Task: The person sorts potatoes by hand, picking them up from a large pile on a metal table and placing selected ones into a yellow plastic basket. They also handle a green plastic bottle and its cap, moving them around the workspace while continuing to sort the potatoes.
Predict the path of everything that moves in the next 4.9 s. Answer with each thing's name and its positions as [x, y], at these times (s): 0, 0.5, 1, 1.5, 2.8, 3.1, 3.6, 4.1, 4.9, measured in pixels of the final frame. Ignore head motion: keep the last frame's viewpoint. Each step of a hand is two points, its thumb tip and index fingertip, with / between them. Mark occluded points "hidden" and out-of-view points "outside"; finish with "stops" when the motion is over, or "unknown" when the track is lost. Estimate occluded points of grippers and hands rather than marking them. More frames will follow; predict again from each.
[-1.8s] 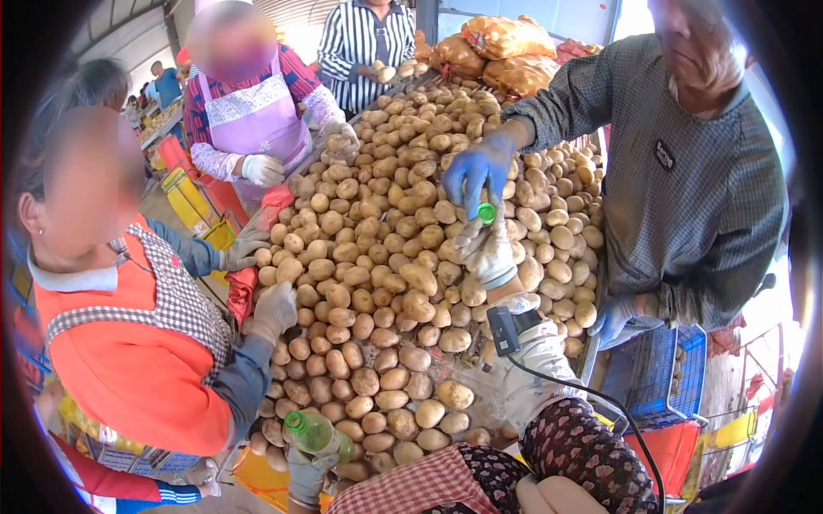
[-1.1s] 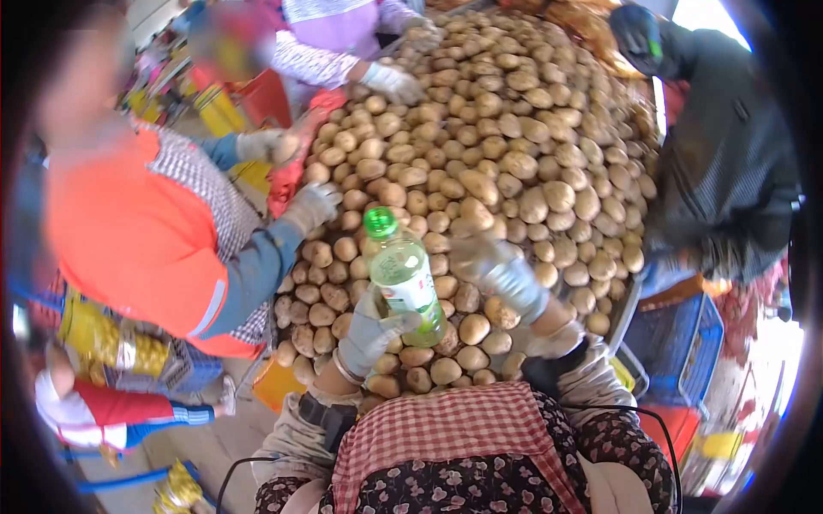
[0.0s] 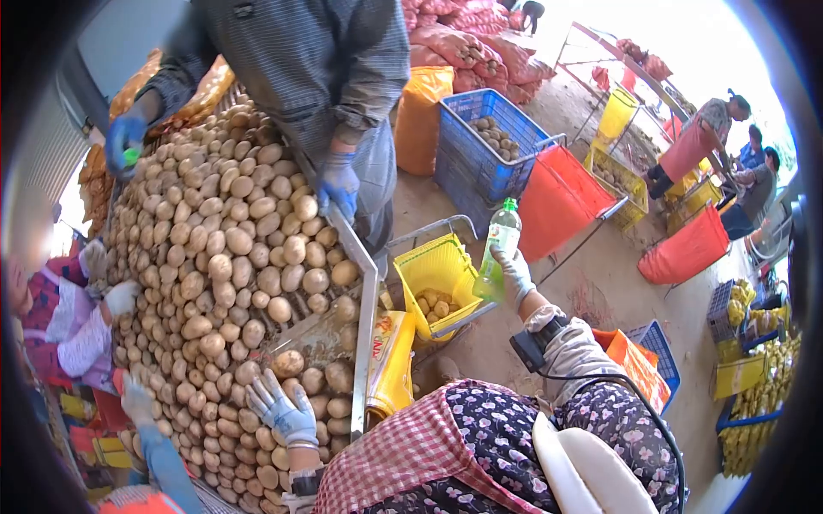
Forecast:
green plastic bottle: [498, 251] [556, 284] [584, 389] [674, 369] hidden hidden hidden hidden hidden
green bottle cap: [131, 157] [131, 157] [131, 157] [131, 157] [131, 157] [131, 157] [131, 157] [194, 312] [253, 275]
left hand: [297, 387]/[266, 373] [283, 375]/[258, 365] [294, 372]/[269, 366] [285, 372]/[259, 365] [298, 429]/[267, 420] [285, 426]/[257, 416] [266, 371]/[246, 361] [215, 327]/[232, 310] [258, 316]/[289, 319]
right hand: [490, 247]/[494, 243] [553, 278]/[555, 278] [589, 378]/[578, 382] [681, 369]/[668, 372] [318, 386]/[318, 366] [312, 374]/[312, 358] [210, 291]/[199, 255] [242, 330]/[232, 306] [302, 327]/[297, 312]

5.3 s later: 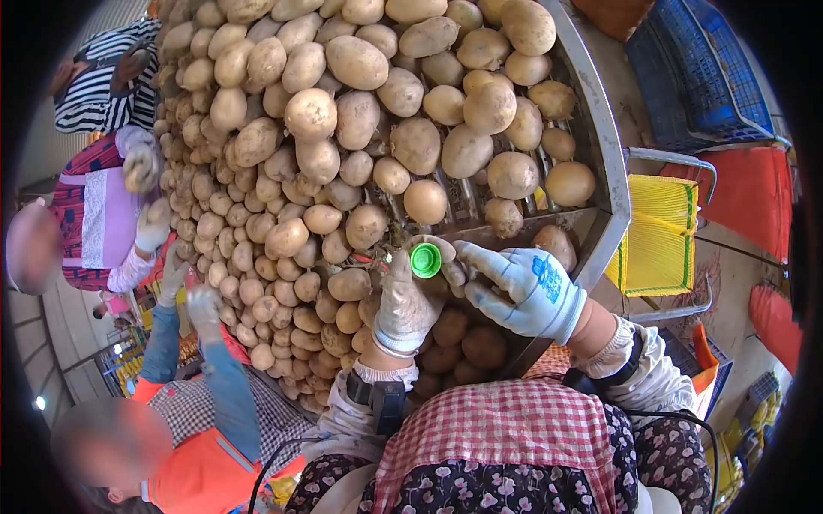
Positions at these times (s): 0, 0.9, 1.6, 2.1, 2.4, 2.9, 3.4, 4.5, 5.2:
green bottle cap: [426, 260] [424, 260] [426, 264] [427, 264] [427, 264] [428, 267] [427, 265] [425, 338] [365, 279]
oval tan potato: [415, 301] [415, 301] [415, 301] [415, 301] [415, 301] [415, 301] [415, 301] [415, 301] [303, 264]
left hand: [388, 249]/[444, 251] [387, 246]/[441, 255] [393, 250]/[437, 255] [396, 249]/[437, 256] [394, 255]/[438, 251] [397, 262]/[439, 251] [419, 255]/[449, 244] [391, 344]/[349, 317] [320, 306]/[293, 285]
right hand: [474, 293]/[462, 242] [474, 291]/[460, 247] [472, 293]/[458, 249] [472, 293]/[459, 250] [472, 293]/[459, 249] [472, 293]/[460, 249] [465, 306]/[458, 253] [444, 323]/[450, 301] [372, 259]/[358, 228]

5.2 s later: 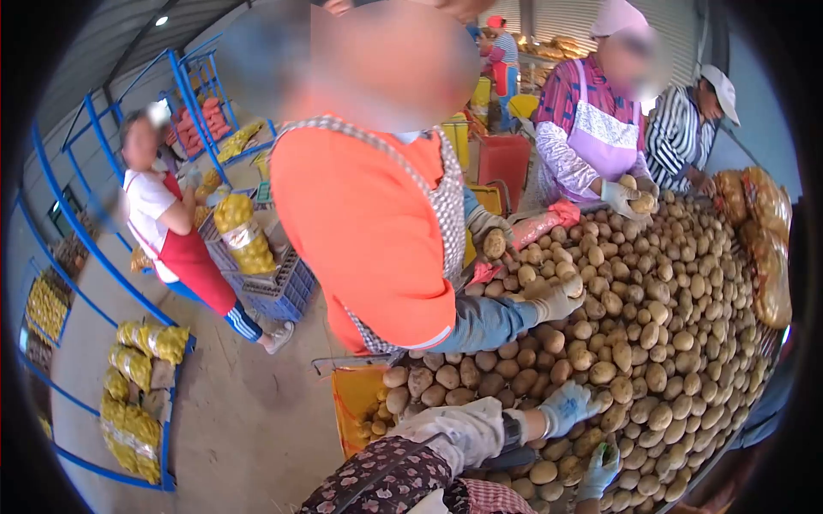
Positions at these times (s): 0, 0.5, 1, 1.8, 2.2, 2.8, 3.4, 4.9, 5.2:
green bottle cap: [606, 452] [581, 475] [598, 482] outside outside outside outside outside outside
oval tan potato: [601, 401] [523, 408] [573, 469] outside hidden hidden hidden hidden hidden
left hand: [578, 414]/[598, 400] [514, 387]/[544, 401] [535, 461]/[558, 426] [530, 489]/[558, 464] [580, 503]/[600, 481] [610, 510]/[632, 494] [630, 508]/[641, 492] [567, 481]/[591, 467] [563, 474]/[587, 467]
right hand: [600, 447]/[612, 435] [574, 480]/[577, 472] [608, 489]/[596, 473] outside outside outside outside outside outside

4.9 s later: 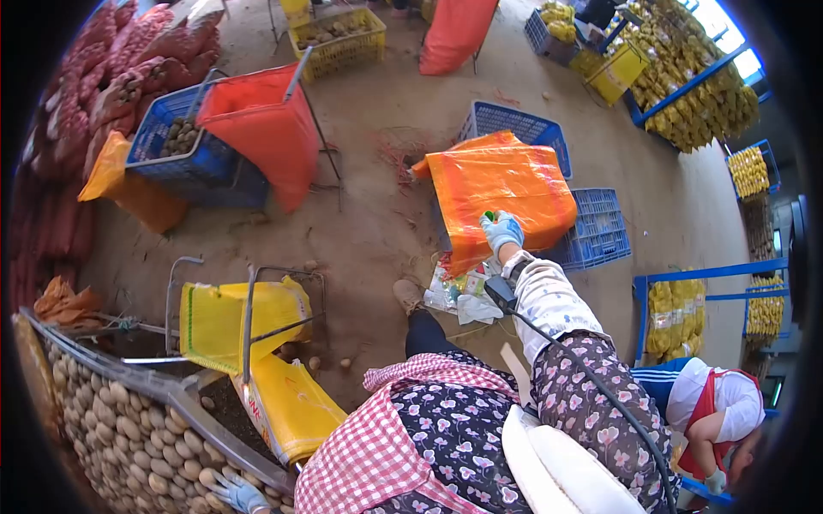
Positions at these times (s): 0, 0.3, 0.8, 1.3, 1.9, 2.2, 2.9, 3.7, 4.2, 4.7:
green bottle cap: [490, 216] [504, 205] [507, 187] [507, 187] [507, 187] [507, 187] [507, 187] [507, 187] [507, 187] hidden
left hand: [228, 472]/[210, 474] [234, 476]/[213, 479] [254, 405]/[233, 405] [249, 431]/[231, 432] [252, 356]/[232, 345] unknown
right hand: [482, 217]/[494, 218] [497, 203]/[509, 205] [459, 231]/[462, 232] [327, 281]/[336, 281] [467, 233]/[472, 219] [481, 232]/[487, 218] [480, 233]/[485, 219] [480, 231]/[486, 217] [432, 259]/[429, 259] [178, 96]/[219, 49]

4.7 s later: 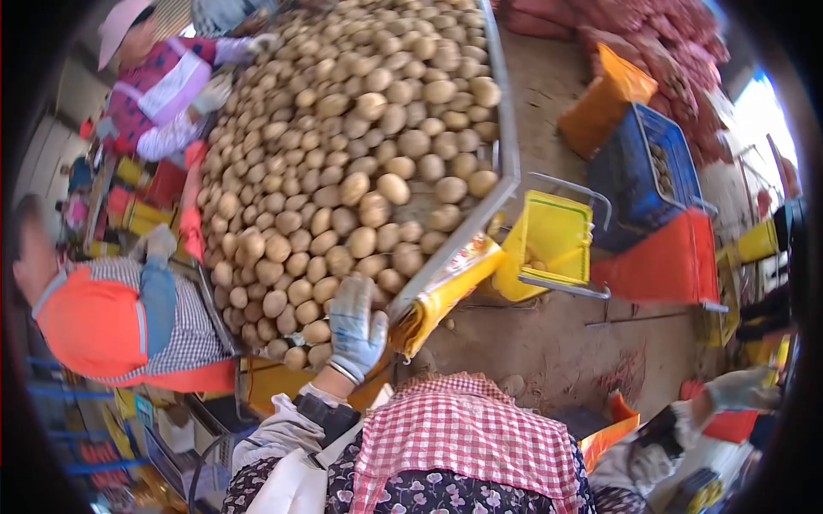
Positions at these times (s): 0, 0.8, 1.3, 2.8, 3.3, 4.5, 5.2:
large dirt-patched potato: hidden [362, 164] [369, 172] [388, 217] [420, 195] [418, 233] [379, 203]
blemished brown potato: hidden hidden hidden hidden [374, 201] [392, 197] [365, 188]
left hand: [383, 316]/[368, 280] [367, 293]/[340, 270] [303, 255]/[272, 238] [345, 204]/[335, 179] [286, 211]/[291, 218] [365, 175]/[379, 176] [384, 194]/[374, 174]
right hand: [775, 361]/[778, 370] [357, 204]/[346, 180] [364, 142]/[353, 160] [390, 168]/[354, 198] [401, 160]/[396, 173] [416, 175]/[397, 197] [374, 229]/[384, 171]

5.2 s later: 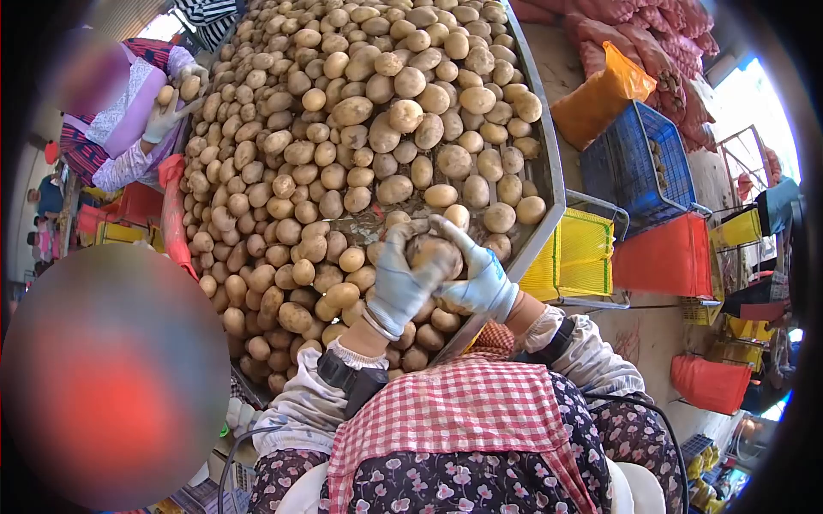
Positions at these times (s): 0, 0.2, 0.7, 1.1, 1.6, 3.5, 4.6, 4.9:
large dirt-patched potato: [435, 257] [430, 272] [427, 266] [405, 280] [449, 305] [470, 298] [551, 260] [578, 275]
blemished brown potato: [405, 229] [398, 227] [390, 236] [383, 244] hidden hidden [549, 221] [573, 232]
left hand: [446, 252]/[426, 222] [406, 227]/[409, 229] [407, 260]/[394, 241] [354, 282]/[390, 268] [401, 280]/[390, 269] [419, 270]/[415, 244] [411, 287]/[403, 255] [382, 252]/[365, 217]
right hand: [432, 288]/[436, 217] [430, 298]/[427, 230] [426, 293]/[423, 231] [419, 301]/[401, 254] [424, 263]/[395, 280] [472, 276]/[461, 253] [579, 233]/[553, 234] [601, 246]/[575, 235]

